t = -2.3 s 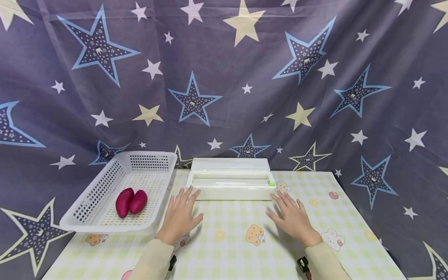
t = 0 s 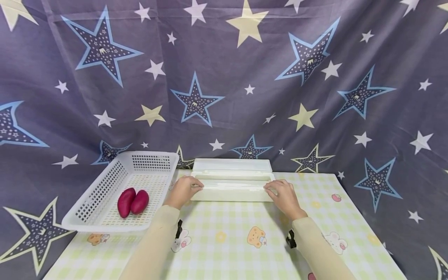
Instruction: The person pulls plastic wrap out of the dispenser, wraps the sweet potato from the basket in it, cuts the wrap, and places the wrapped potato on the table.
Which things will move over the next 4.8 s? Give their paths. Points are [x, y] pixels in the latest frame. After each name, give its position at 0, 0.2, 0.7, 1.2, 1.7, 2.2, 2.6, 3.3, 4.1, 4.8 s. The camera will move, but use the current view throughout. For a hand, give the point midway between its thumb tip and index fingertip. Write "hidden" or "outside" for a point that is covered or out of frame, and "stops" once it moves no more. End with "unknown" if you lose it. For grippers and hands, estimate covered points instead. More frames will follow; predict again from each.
clear plastic wrap: [233, 186] [233, 185] [233, 183] [234, 179] [234, 178] [234, 177] [235, 177] [234, 176] [234, 175] [234, 173]
left hand: [198, 187] [198, 185] [197, 182] [197, 176] [197, 176] [196, 175] [196, 175] [194, 175] [192, 172] [192, 168]
right hand: [259, 188] [259, 188] [260, 184] [262, 179] [262, 178] [262, 177] [263, 175] [264, 175] [266, 172] [268, 169]

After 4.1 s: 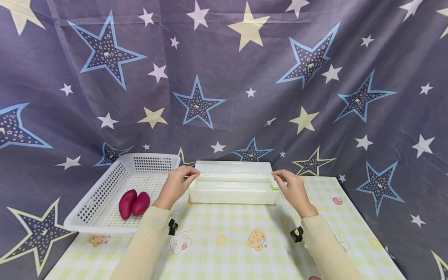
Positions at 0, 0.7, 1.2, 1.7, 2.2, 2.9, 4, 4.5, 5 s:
clear plastic wrap: [235, 177] [235, 175] [235, 174] [235, 172] [235, 171] [236, 169] [237, 167] stops
left hand: [193, 174] [193, 170] [192, 169] [190, 165] [190, 163] [189, 160] [187, 157] [185, 154] [184, 153]
right hand: [267, 174] [269, 171] [270, 170] [273, 166] [273, 165] [275, 161] [278, 158] [279, 156] [281, 154]

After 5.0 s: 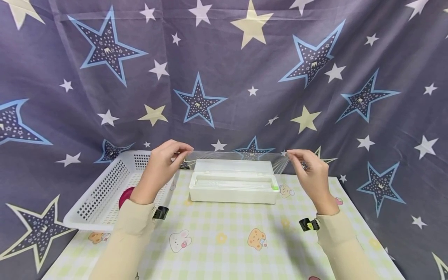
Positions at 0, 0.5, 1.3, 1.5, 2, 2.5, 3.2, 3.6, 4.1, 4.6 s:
clear plastic wrap: [238, 163] [238, 162] [238, 161] [238, 163] [239, 166] [239, 170] [240, 179] [239, 186] [239, 194] [237, 199]
left hand: [185, 151] [185, 149] [183, 150] [184, 152] [181, 157] [185, 163] [190, 178] [191, 186] [192, 197] [191, 204]
right hand: [283, 154] [285, 151] [286, 152] [286, 154] [288, 160] [288, 168] [285, 182] [282, 191] [279, 202] [276, 208]

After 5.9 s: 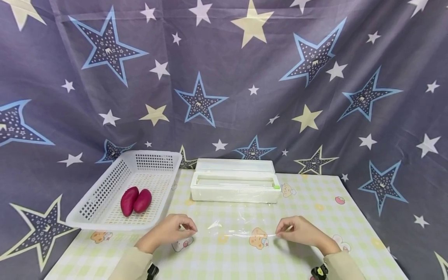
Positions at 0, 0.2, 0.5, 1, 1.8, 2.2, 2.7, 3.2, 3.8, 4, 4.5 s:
left hand: [190, 231] [191, 233] [193, 239] [192, 241] [191, 245] [191, 245] [192, 235] [191, 218] [171, 190] [166, 186] [155, 179]
right hand: [272, 234] [271, 236] [270, 241] [271, 243] [268, 246] [269, 246] [268, 235] [264, 228] [255, 225] [252, 224] [248, 222]

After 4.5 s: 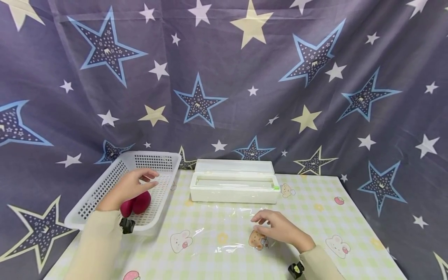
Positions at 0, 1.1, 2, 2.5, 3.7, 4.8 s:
purple sweet potato: [141, 203] [141, 203] [143, 201] [145, 198] [154, 179] [203, 191]
left hand: [154, 179] [143, 188] [137, 197] [140, 197] [151, 179] [197, 192]
right hand: [247, 223] [240, 221] [231, 220] [232, 222] [236, 220] [239, 219]

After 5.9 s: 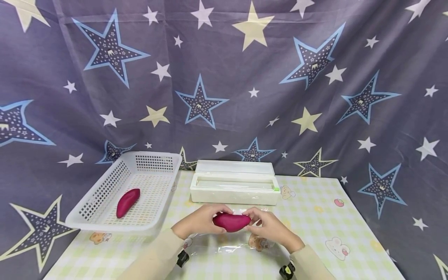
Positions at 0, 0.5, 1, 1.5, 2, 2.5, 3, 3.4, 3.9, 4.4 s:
clear plastic wrap: [234, 233] [234, 233] [234, 233] [234, 233] [234, 233] [234, 233] [235, 223] stops
purple sweet potato: [232, 222] [235, 232] [235, 236] stops
left hand: [223, 221] [224, 230] [224, 235] [224, 235] [217, 233] [209, 248] [210, 249] [210, 245] [213, 235] [215, 230]
right hand: [238, 220] [240, 231] [240, 236] [241, 238] [244, 235] [254, 247] [253, 250] [254, 247] [251, 243] [246, 235]

